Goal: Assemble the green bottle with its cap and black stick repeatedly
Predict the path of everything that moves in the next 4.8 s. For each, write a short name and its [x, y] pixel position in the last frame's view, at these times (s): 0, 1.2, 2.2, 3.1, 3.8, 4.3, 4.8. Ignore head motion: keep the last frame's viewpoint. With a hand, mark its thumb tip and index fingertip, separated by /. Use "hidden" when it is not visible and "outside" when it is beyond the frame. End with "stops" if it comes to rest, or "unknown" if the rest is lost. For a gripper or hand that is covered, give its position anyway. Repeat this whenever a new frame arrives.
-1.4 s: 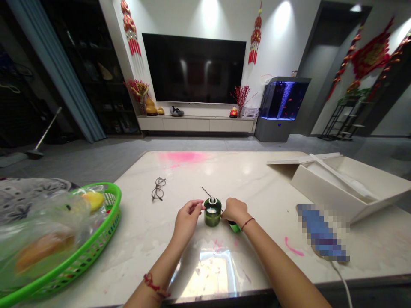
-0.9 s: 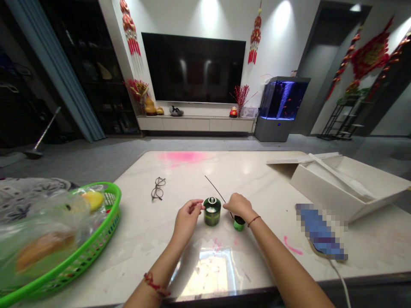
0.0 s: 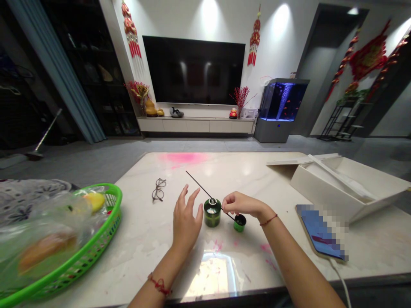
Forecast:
thin black stick: [212, 198] [205, 202] [207, 204] [220, 170] [223, 172] [229, 176] [231, 172]
left hand: [200, 204]/[200, 191] [198, 201]/[200, 199] [199, 202]/[202, 199] [208, 203]/[207, 201] [208, 204]/[209, 204] [209, 204]/[210, 203] [201, 201]/[204, 200]
right hand: [226, 211]/[227, 213] [228, 213]/[228, 216] [222, 215]/[224, 217] [216, 185]/[215, 187] [218, 183]/[219, 187] [226, 179]/[228, 181] [228, 176]/[228, 177]

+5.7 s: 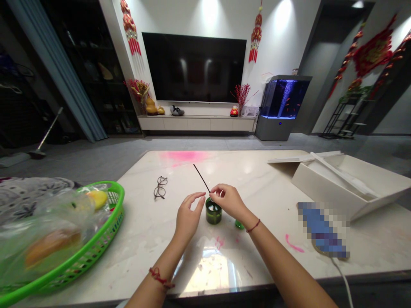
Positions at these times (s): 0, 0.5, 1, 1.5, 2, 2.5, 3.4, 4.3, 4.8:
thin black stick: [207, 187] [208, 192] [209, 193] [209, 193] [209, 196] [209, 197] [207, 195] stops
right hand: [212, 195]/[210, 196] [212, 198]/[210, 198] [214, 198]/[210, 197] [225, 192]/[218, 190] [220, 194]/[214, 193] [219, 199]/[212, 198] [227, 196]/[222, 193] [220, 216]/[217, 199] [214, 219]/[212, 201]

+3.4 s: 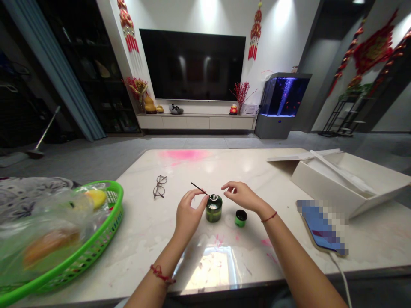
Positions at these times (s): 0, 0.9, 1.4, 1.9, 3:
green glass bottle: [214, 210] [213, 209] [213, 209] [211, 207] [205, 189]
thin black stick: [206, 193] [205, 191] [205, 191] [204, 190] [201, 172]
left hand: [207, 197]/[206, 195] [203, 195]/[204, 194] [208, 199]/[208, 198] [207, 200]/[211, 201] [191, 209]/[190, 202]
right hand: [226, 194]/[221, 191] [219, 215]/[216, 198] [213, 218]/[212, 199] [211, 217]/[211, 199] [202, 198]/[209, 186]

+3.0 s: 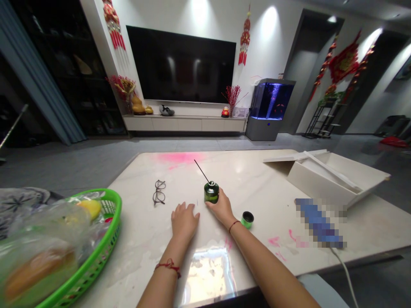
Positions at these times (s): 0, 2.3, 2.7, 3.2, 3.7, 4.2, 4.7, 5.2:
green glass bottle: [211, 192] [209, 179] stops
thin black stick: [205, 175] [206, 165] [206, 164] stops
left hand: [196, 214]/[194, 206] [198, 219]/[194, 209] [199, 219]/[194, 209] [199, 219]/[194, 210] [201, 218]/[195, 208] stops
right hand: [207, 202]/[212, 189] [208, 189]/[212, 179] [206, 189]/[213, 179] [209, 189]/[214, 177] [209, 188]/[213, 179] [206, 188]/[215, 176] [207, 188]/[214, 176] [207, 188]/[213, 179]

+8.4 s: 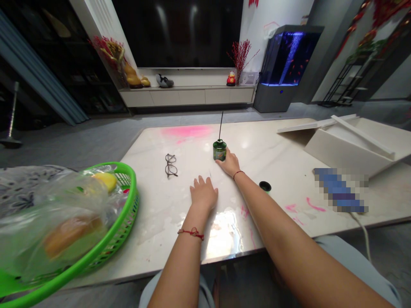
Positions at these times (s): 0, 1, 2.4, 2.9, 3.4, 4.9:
green bottle cap: [265, 187] [265, 187] [265, 187] [271, 177] [260, 171] [273, 170]
right hand: [217, 161]/[225, 147] [216, 158]/[227, 147] [247, 164]/[241, 166] [276, 186]/[273, 175] [265, 175]/[264, 169] [233, 165]/[234, 161]

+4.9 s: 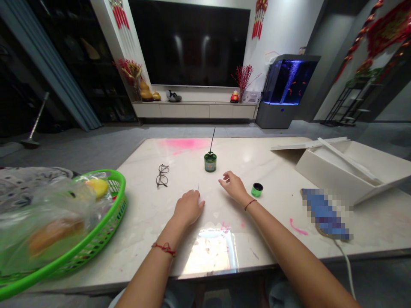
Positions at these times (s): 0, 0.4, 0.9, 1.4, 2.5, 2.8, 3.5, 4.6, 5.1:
thin black stick: [212, 145] [210, 144] [209, 143] [209, 143] [206, 145] [209, 130] [208, 150] [210, 149] [206, 148]
left hand: [202, 202]/[200, 198] [202, 203]/[199, 200] [202, 203]/[199, 199] [192, 186]/[193, 185] [192, 200]/[193, 202] [194, 200]/[193, 201] [190, 198]/[195, 199] [194, 198]/[195, 201] [194, 199]/[195, 201]
right hand: [220, 181]/[223, 177] [205, 172]/[215, 165] [206, 168]/[214, 163] [223, 182]/[219, 180] [206, 152]/[207, 150] [209, 134]/[208, 136] [212, 152]/[212, 151] [210, 153]/[208, 148] [208, 150]/[207, 146]

